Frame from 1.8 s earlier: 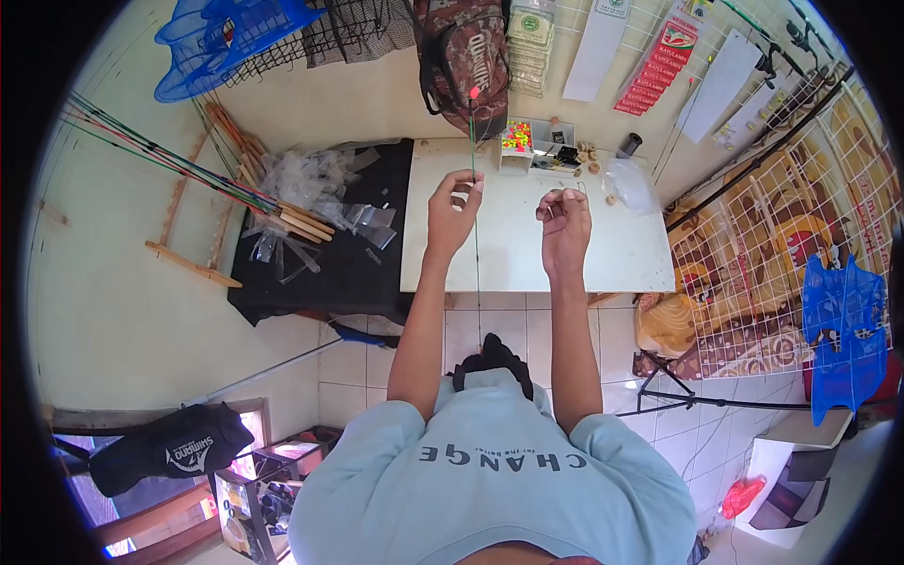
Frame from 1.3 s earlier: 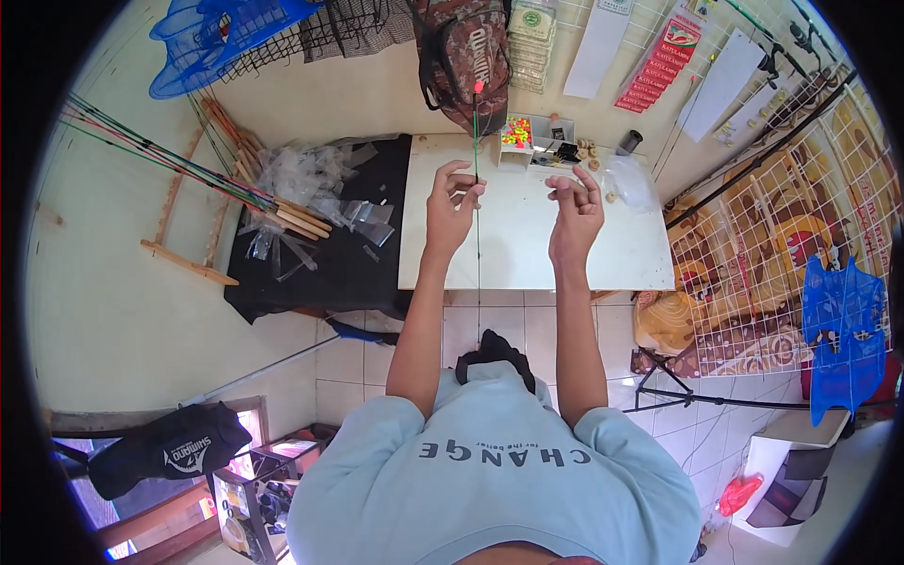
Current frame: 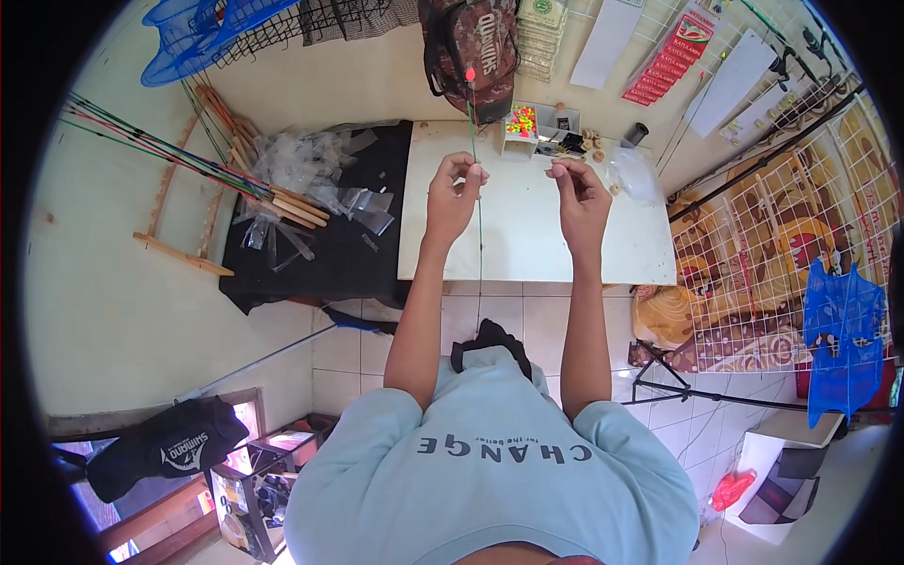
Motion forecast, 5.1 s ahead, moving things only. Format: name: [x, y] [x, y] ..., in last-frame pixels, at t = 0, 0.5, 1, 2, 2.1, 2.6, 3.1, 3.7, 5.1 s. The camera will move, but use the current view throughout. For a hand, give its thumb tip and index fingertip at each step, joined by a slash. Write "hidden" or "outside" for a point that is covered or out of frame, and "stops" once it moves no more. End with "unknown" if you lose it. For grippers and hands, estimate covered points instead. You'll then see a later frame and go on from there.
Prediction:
left hand: [478, 168]/[475, 164] [475, 167]/[473, 162] [482, 168]/[480, 164] [493, 174]/[489, 167] [494, 174]/[491, 167] [495, 171]/[492, 167] [491, 168]/[488, 164] [495, 171]/[493, 164] [500, 168]/[497, 164]
right hand: [555, 169]/[554, 165] [552, 168]/[554, 156] [534, 177]/[534, 165] [537, 173]/[534, 164] [533, 177]/[531, 168] [533, 179]/[522, 152] [526, 177]/[526, 168] [523, 174]/[525, 170] [511, 167]/[516, 142]

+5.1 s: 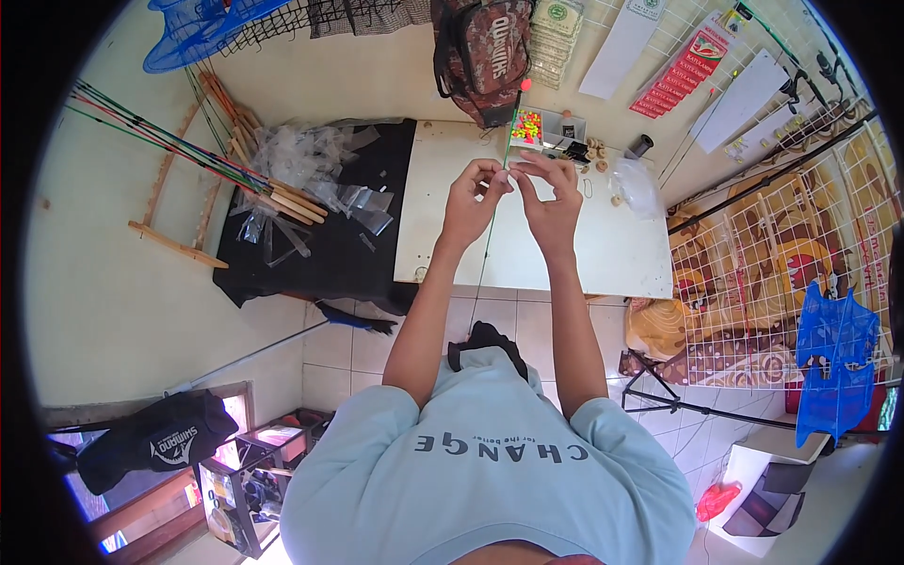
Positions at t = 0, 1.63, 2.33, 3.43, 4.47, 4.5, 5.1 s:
right hand: [516, 175]/[524, 151] [538, 162]/[531, 166] [533, 172]/[532, 170] [537, 161]/[534, 154] [531, 153]/[525, 159] [530, 153]/[524, 159] [557, 153]/[551, 157]

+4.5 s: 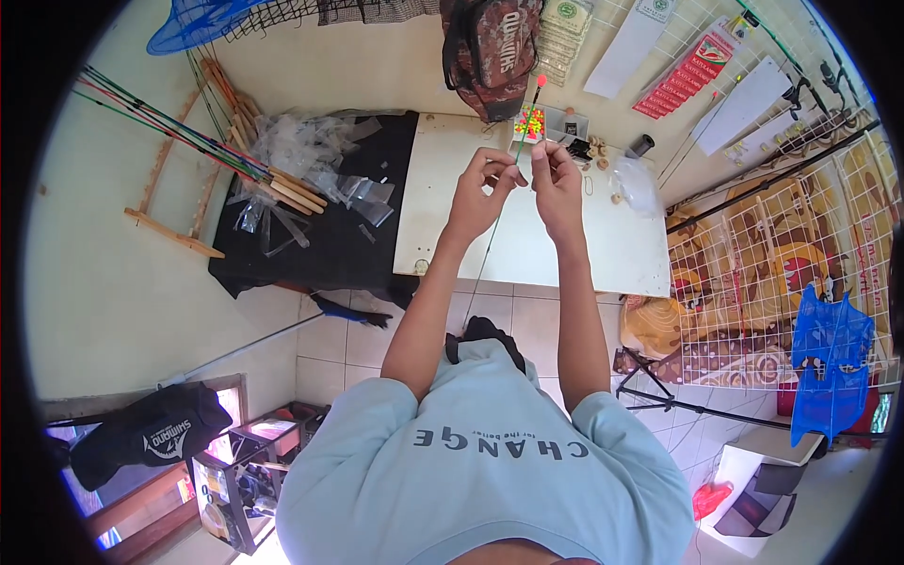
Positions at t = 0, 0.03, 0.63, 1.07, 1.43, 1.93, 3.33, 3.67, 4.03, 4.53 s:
right hand: [538, 147]/[531, 154] [537, 147]/[530, 153] [564, 149]/[557, 153] [557, 153]/[551, 158] [533, 153]/[529, 156] [532, 152]/[527, 154] [540, 148]/[529, 150] [538, 148]/[527, 148] [536, 148]/[525, 149] [525, 152]/[519, 155]

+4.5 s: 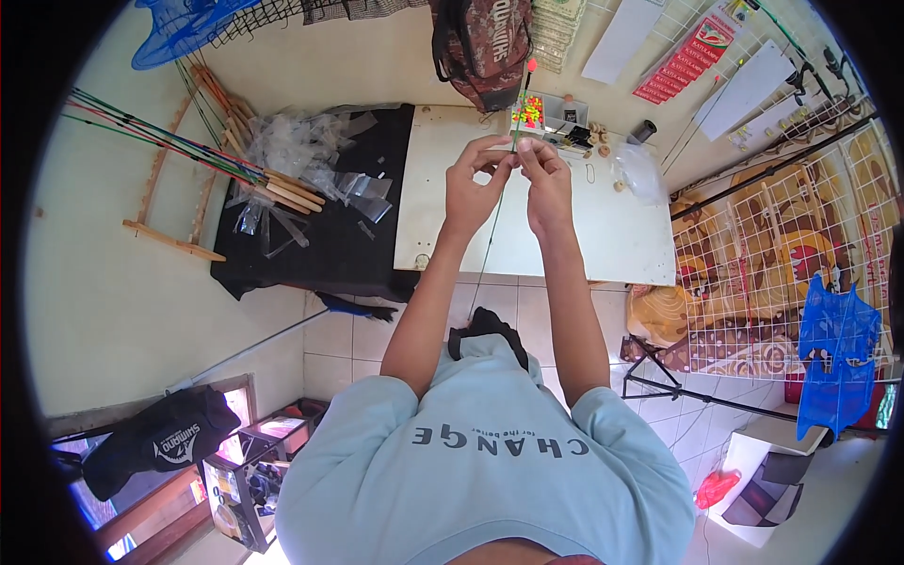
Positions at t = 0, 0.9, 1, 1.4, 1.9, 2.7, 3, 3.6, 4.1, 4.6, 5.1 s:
left hand: [512, 163]/[503, 139] [513, 160]/[502, 145] [514, 161]/[501, 141] [517, 161]/[511, 140] [514, 157]/[509, 137] [511, 154]/[512, 136] [512, 152]/[516, 145] [501, 145]/[503, 138] [500, 163]/[491, 138] [508, 171]/[508, 165] [507, 176]/[504, 171]
right hand: [522, 144]/[516, 147] [520, 151]/[516, 150] [522, 152]/[517, 150] [524, 153]/[517, 148] [540, 152]/[531, 143] [520, 161]/[517, 157] [518, 164]/[516, 161] [524, 185]/[521, 183] [510, 194]/[508, 194] [504, 201]/[500, 199] [509, 177]/[508, 164]

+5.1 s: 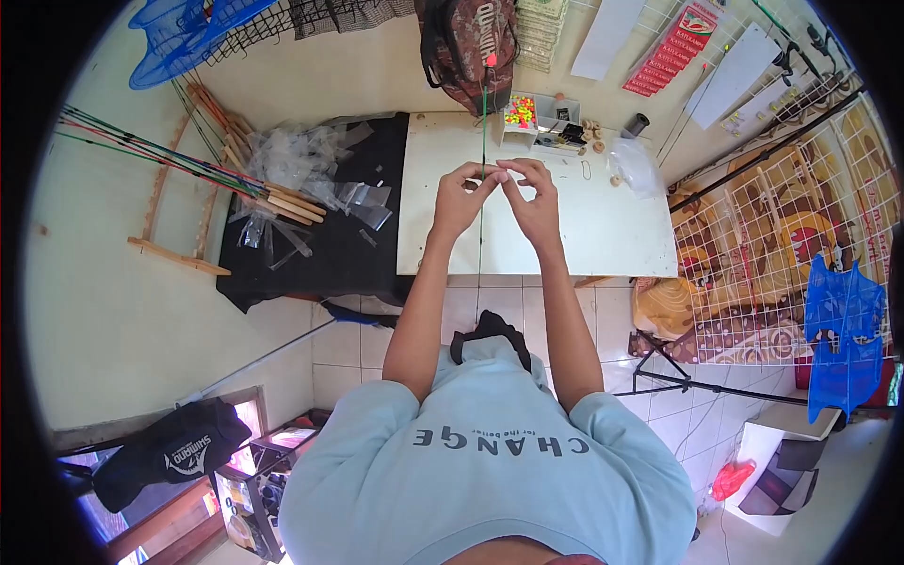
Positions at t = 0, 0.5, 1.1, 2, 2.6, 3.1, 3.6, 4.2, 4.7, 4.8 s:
left hand: [501, 176]/[499, 172] [500, 180]/[494, 164] [488, 170]/[481, 155] [483, 165]/[481, 151] [487, 170]/[487, 158] [491, 170]/[487, 164] [493, 171]/[485, 168] stops
right hand: [504, 177]/[502, 164] [501, 170]/[501, 165] [500, 178]/[501, 166] [514, 181]/[493, 164] [507, 186]/[494, 169] [505, 188]/[494, 169] [498, 160]/[498, 153] [508, 149]/[504, 143] [514, 147]/[510, 144] [515, 147]/[511, 144]

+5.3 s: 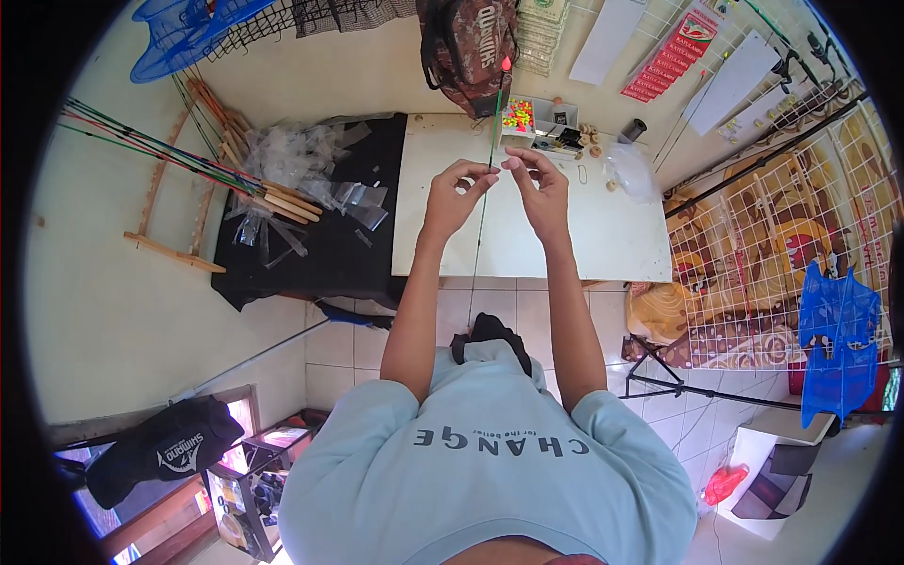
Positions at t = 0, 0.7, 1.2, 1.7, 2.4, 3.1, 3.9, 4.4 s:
green fishing rod with red tip and wooden handle: [486, 198] [487, 197] [481, 205] [514, 191] [543, 161] [549, 153] [530, 118] [439, 119]
left hand: [495, 180]/[493, 173] [497, 186]/[493, 179] [488, 208]/[486, 200] [504, 216]/[501, 195] [549, 184]/[547, 168] [551, 183]/[550, 175] [523, 136]/[515, 124] [525, 167]/[522, 165]
right hand: [510, 162]/[507, 152] [509, 184]/[506, 173] [502, 213]/[501, 200] [499, 228]/[498, 217] [521, 235]/[515, 223] [548, 209]/[551, 182] [548, 179]/[541, 166] [545, 183]/[541, 177]

